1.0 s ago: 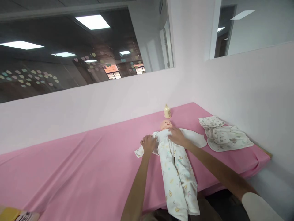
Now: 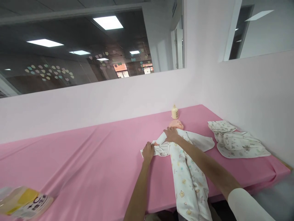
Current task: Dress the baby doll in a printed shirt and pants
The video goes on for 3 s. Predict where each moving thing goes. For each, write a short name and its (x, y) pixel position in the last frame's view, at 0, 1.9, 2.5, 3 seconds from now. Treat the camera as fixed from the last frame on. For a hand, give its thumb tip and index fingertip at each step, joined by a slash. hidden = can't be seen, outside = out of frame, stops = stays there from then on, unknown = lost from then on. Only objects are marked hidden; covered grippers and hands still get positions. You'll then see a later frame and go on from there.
white baby shirt with yellow print: (191, 141) (193, 140) (199, 142) (199, 145)
left hand: (151, 145)/(152, 146) (189, 137)/(190, 134) (188, 138)/(188, 135) (200, 139)/(200, 136)
right hand: (167, 139)/(164, 132) (210, 137)/(208, 134) (220, 131)/(219, 130) (204, 135)/(204, 136)

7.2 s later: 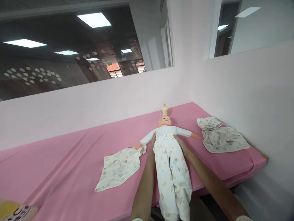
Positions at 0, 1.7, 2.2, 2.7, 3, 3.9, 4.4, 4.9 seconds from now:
white baby pants with yellow print: (173, 174) (177, 178) (176, 177) (176, 183) (175, 182) (175, 184) (178, 189) (178, 192)

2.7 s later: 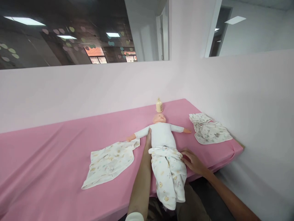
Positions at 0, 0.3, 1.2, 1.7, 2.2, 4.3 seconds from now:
white baby pants with yellow print: (169, 174) (168, 173) (168, 175) (170, 179) (171, 182) (181, 213)
left hand: (152, 129)/(157, 130) (153, 133)/(156, 134) (161, 161)/(155, 155) (172, 213)/(158, 170) (166, 198)/(157, 171) outside/(161, 216)
right hand: (183, 159)/(180, 156) (181, 160)/(177, 148) (178, 182)/(176, 150) (184, 199)/(176, 157) (185, 204)/(177, 162) (200, 219)/(192, 199)

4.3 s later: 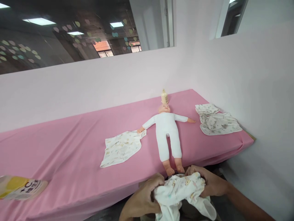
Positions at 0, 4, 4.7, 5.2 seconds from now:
white baby pants with yellow print: (181, 193) (114, 126) stops
white baby shirt with gray-green print: (220, 123) (218, 122) (185, 115) (168, 143)
left hand: (162, 209)/(162, 193) (123, 125)/(118, 126) (182, 122)/(176, 112) (141, 126)/(141, 127)
right hand: (198, 199)/(192, 182) (216, 125)/(216, 124) (198, 100)/(194, 101) (210, 84)/(211, 82)

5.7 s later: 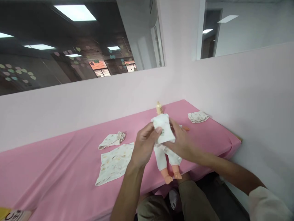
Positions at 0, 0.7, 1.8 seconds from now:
white baby shirt with gray-green print: (163, 131) (184, 141) (149, 171)
left hand: (160, 128)/(163, 122) (168, 140)/(170, 142) (149, 158)/(155, 158)
right hand: (162, 142)/(163, 123) (191, 106)/(186, 108) (163, 164)/(159, 155)

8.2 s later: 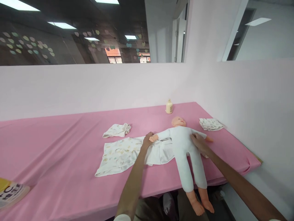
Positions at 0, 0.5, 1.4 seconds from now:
white baby shirt with gray-green print: (162, 150) (159, 151) (164, 145)
left hand: (156, 138)/(154, 136) (152, 133)/(152, 134) (169, 139)/(171, 133)

